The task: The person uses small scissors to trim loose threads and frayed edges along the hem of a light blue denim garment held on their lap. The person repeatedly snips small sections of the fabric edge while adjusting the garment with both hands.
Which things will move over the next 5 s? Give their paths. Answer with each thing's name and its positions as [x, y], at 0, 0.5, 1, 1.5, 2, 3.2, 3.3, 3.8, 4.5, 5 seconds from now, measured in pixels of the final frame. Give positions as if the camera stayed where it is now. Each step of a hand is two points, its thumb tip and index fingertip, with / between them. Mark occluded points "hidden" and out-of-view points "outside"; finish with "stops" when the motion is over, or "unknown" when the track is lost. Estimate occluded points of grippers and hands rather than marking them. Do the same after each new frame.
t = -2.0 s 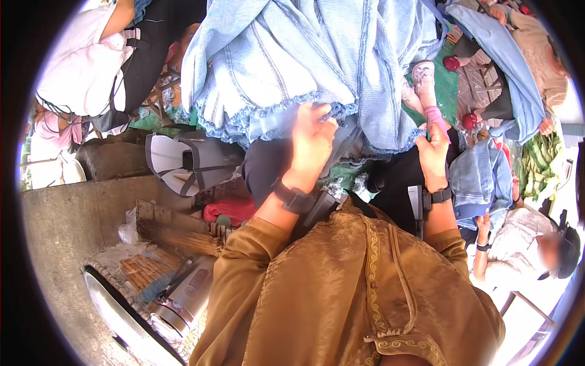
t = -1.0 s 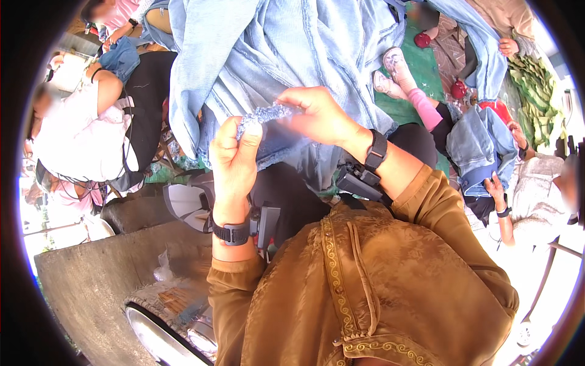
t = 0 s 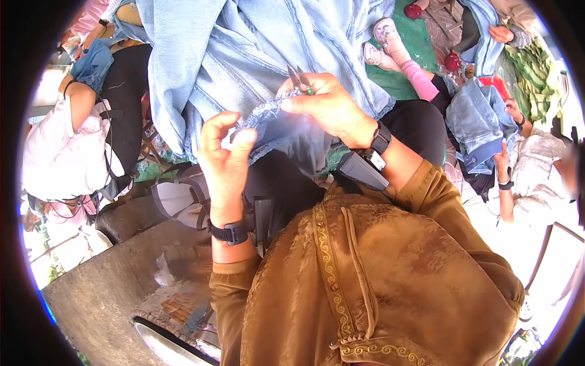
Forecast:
light blue denim garment: [256, 55] [273, 53] [276, 54] [283, 52] [281, 52] [280, 57] [278, 58] [279, 59] [277, 62] [279, 64]
small thread scissors: [301, 81] [301, 106] [329, 98] [322, 114] [320, 107] [306, 121] [298, 126] [317, 114] [328, 108] [319, 122]
left hand: [245, 121]/[238, 121] [280, 122]/[275, 116] [285, 125]/[281, 116] [287, 123]/[289, 110] [296, 123]/[295, 114] [296, 127]/[296, 116] [296, 128]/[297, 117] [296, 130]/[298, 117] [293, 133]/[294, 123] [286, 140]/[285, 131]
right hand: [283, 107]/[279, 101] [299, 120]/[296, 106] [313, 118]/[323, 120] [317, 126]/[318, 115] [313, 118]/[320, 115] [312, 126]/[315, 116] [312, 129]/[317, 120] [319, 122]/[319, 113] [321, 129]/[324, 132] [311, 136]/[316, 128]

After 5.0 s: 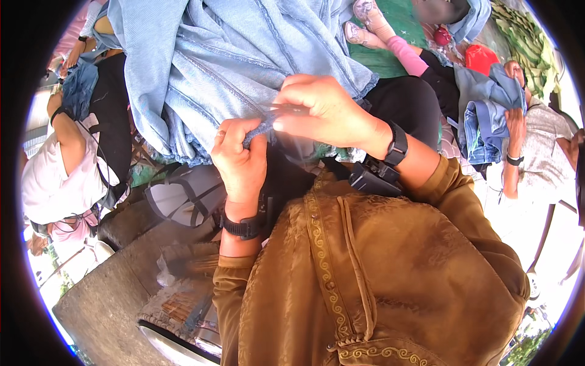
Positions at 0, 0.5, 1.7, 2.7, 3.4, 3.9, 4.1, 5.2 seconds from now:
light blue denim garment: [242, 55] [241, 58] [227, 52] [224, 74] [220, 75] [221, 78] [222, 78] [215, 77]
small thread scissors: [287, 110] [304, 92] [291, 57] [243, 125] [225, 144] [249, 126] [247, 123] [233, 108]
left hand: [258, 133]/[255, 123] [258, 133]/[255, 125] [226, 135]/[208, 119] [222, 147]/[223, 150] [213, 144]/[213, 145] [212, 142]/[215, 144] [215, 142]/[217, 143] [233, 136]/[223, 124]
right hand: [279, 127]/[285, 117] [290, 118]/[301, 119] [273, 76]/[269, 69] [243, 136]/[237, 126] [232, 145]/[223, 136] [247, 148]/[254, 144] [260, 169]/[266, 160] [225, 129]/[237, 132]

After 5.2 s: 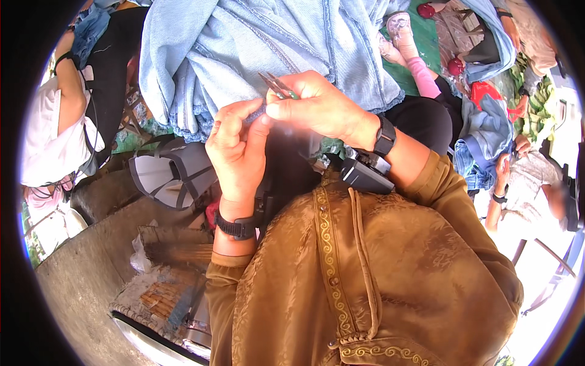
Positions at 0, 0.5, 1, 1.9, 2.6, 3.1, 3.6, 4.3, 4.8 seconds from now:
light blue denim garment: [265, 48] [266, 49] [264, 49] [268, 55] [270, 66] [271, 64] [272, 66] [268, 72] [258, 87]
small thread scissors: [279, 88] [285, 97] [268, 105] [296, 92] [267, 121] [266, 122] [272, 121] [260, 142] [238, 163]
left hand: [264, 118]/[257, 102] [260, 115]/[255, 101] [264, 115]/[262, 104] [258, 130]/[255, 121] [263, 144]/[261, 138] [252, 139]/[253, 140] [251, 143]/[252, 144] [234, 155]/[232, 158] [228, 175]/[227, 177]
right hand: [265, 109]/[274, 115] [275, 109]/[279, 101] [282, 105]/[280, 98] [283, 115]/[287, 112] [263, 131]/[263, 125] [261, 130]/[262, 126] [261, 130]/[266, 129] [267, 137]/[280, 162] [244, 162]/[265, 176]

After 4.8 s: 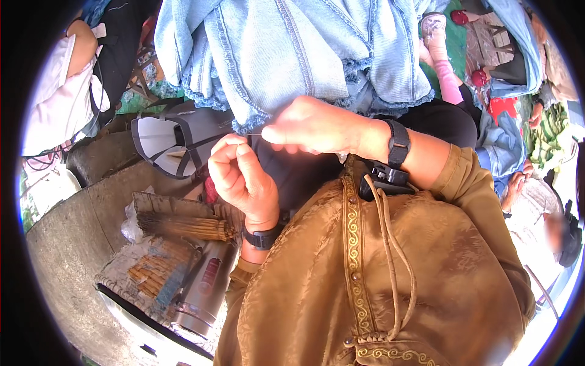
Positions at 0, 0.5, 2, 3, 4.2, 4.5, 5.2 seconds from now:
light blue denim garment: [291, 55] [284, 54] [302, 21] [306, 24] stops
small thread scissors: [256, 135] hidden [289, 85] [282, 98] [333, 70] [343, 81] [334, 86]
left hand: [242, 147]/[241, 149] [244, 146]/[242, 148] [252, 107]/[254, 101] [273, 102]/[267, 93] [280, 95]/[282, 89] [281, 95]/[283, 91] [283, 99]/[283, 96]
right hand: [264, 134]/[283, 153] [252, 132]/[270, 146] [285, 99]/[281, 89] [306, 101]/[305, 90] [320, 84]/[323, 89] [321, 90]/[324, 82] [317, 95]/[317, 92]

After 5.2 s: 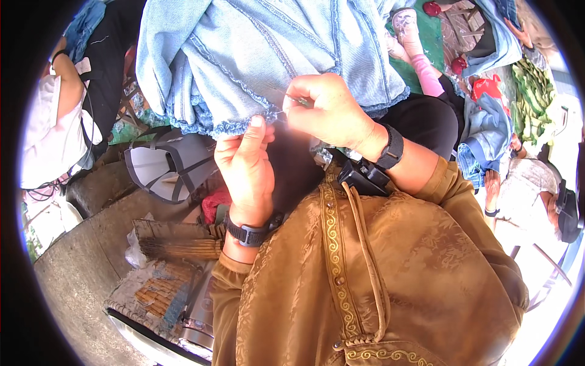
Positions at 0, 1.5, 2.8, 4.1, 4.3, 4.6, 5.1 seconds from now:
light blue denim garment: [270, 48] [266, 55] [289, 53] [297, 39] [294, 34] [291, 34] [287, 36]
small thread scissors: [302, 101] [261, 131] [304, 122] [319, 87] [317, 73] [332, 62] [313, 74]
left hand: [256, 120]/[255, 117] [257, 147]/[259, 151] [270, 113]/[263, 125] [290, 114]/[291, 112] [299, 101]/[293, 78] [295, 95]/[292, 93] [300, 107]/[295, 105]
right hand: [287, 112]/[287, 109] [283, 129]/[282, 119] [300, 132]/[308, 121] [307, 102]/[302, 91] [308, 96]/[305, 90] [314, 83]/[312, 81] [304, 89]/[308, 91]

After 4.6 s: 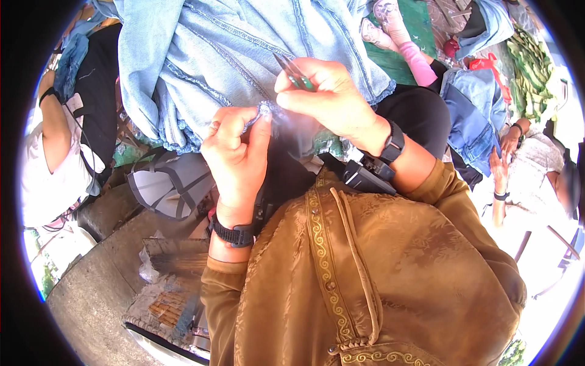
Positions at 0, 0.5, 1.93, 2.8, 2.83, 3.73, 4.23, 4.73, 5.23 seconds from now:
light blue denim garment: [249, 53] [246, 55] [245, 59] [241, 62] [240, 63] [241, 61] [238, 63] [240, 62] [243, 62]
small thread scissors: [294, 74] [279, 89] [275, 119] [318, 72] [316, 76] [278, 110] [295, 102] [312, 94] [329, 87]
left hand: [264, 114]/[259, 113] [271, 124]/[266, 123] [270, 125]/[272, 115] [265, 129]/[263, 123] [265, 128]/[263, 122] [268, 128]/[267, 117] [265, 129]/[265, 117] [265, 128]/[265, 116] [265, 131]/[264, 122]
right hand: [278, 100]/[277, 98] [271, 107]/[278, 106] [286, 123]/[289, 111] [305, 78]/[306, 79] [300, 85]/[302, 83] [285, 119]/[288, 107] [283, 117]/[288, 111] [282, 117]/[286, 114] [324, 74]/[313, 89]

